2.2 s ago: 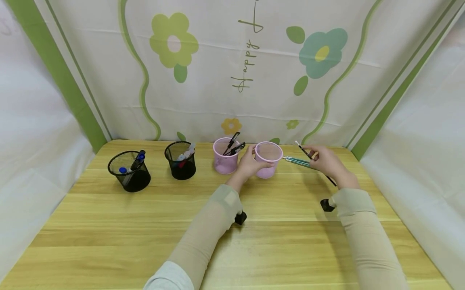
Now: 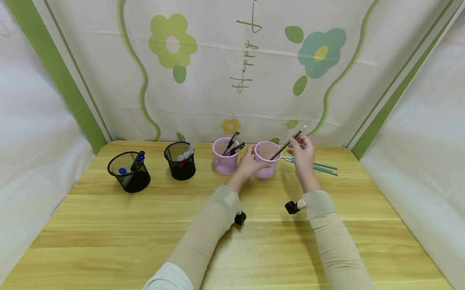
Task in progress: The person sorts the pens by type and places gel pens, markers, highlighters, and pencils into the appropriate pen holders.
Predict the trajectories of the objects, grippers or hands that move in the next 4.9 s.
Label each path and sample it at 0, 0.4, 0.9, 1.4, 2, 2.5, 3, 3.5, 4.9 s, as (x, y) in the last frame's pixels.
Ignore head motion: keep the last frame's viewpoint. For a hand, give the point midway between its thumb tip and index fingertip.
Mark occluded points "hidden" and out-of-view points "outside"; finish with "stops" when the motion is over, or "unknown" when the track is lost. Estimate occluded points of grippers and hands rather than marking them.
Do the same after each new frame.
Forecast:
black pencil with white eraser: (286, 145) (280, 152) stops
right hand: (293, 137) (295, 136) (307, 133) (309, 141) (304, 159) (305, 165) (306, 167) (309, 168) (308, 164)

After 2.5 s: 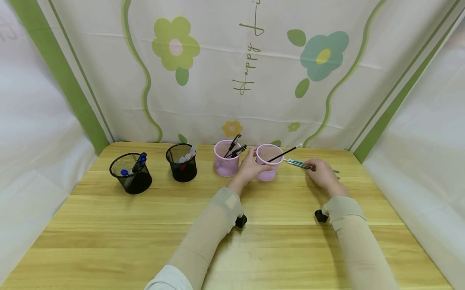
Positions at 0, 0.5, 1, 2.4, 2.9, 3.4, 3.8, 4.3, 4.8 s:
teal pencil with white eraser: (307, 168) (309, 168) (312, 171) (313, 169) (312, 164) (313, 158) (315, 153) (316, 145) (319, 137)
right hand: (307, 168) (308, 169) (310, 170) (310, 166) (309, 161) (312, 153) (317, 147) (319, 138) (321, 133)

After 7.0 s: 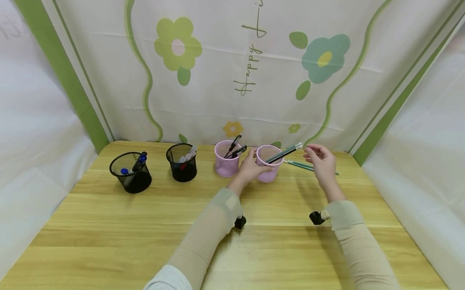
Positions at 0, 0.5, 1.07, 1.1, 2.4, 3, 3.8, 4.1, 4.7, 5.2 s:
teal pencil with white eraser: (309, 168) (309, 168) (309, 168) (309, 168) (304, 167) (308, 171) (308, 170) (310, 168) (310, 161) (313, 154)
right hand: (308, 147) (310, 151) (306, 164) (306, 164) (304, 168) (305, 169) (305, 167) (305, 164) (309, 156) (314, 149)

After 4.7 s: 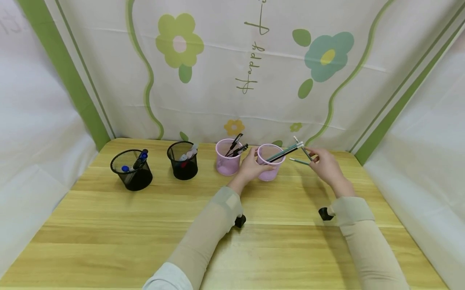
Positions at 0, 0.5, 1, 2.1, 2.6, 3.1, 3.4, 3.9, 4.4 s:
teal pencil with white eraser: (312, 160) (315, 153) (318, 141) (305, 142) (297, 147) (283, 151) stops
right hand: (310, 155) (316, 148) (321, 136) (305, 140) (300, 146) (299, 150) (304, 149) (306, 150) (310, 152)

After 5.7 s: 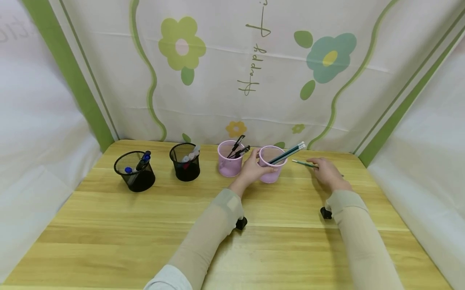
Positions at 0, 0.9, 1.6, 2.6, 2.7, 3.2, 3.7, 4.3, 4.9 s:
teal pencil with white eraser: (316, 167) (316, 170) (317, 170) (319, 169) (320, 168) (322, 167) (323, 158) (324, 143) (317, 136)
right hand: (312, 164) (314, 169) (317, 168) (319, 168) (319, 167) (318, 158) (323, 150) (327, 135) (321, 133)

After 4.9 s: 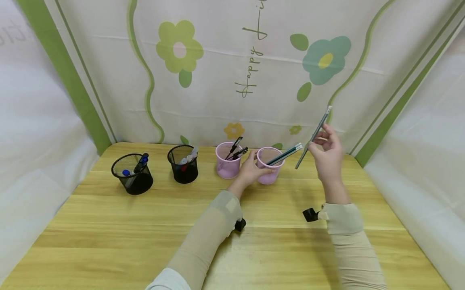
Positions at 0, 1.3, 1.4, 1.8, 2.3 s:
teal pencil with white eraser: (313, 137) (293, 151) (289, 156) (284, 157) (283, 157)
right hand: (318, 134) (297, 150) (297, 151) (301, 150) unknown

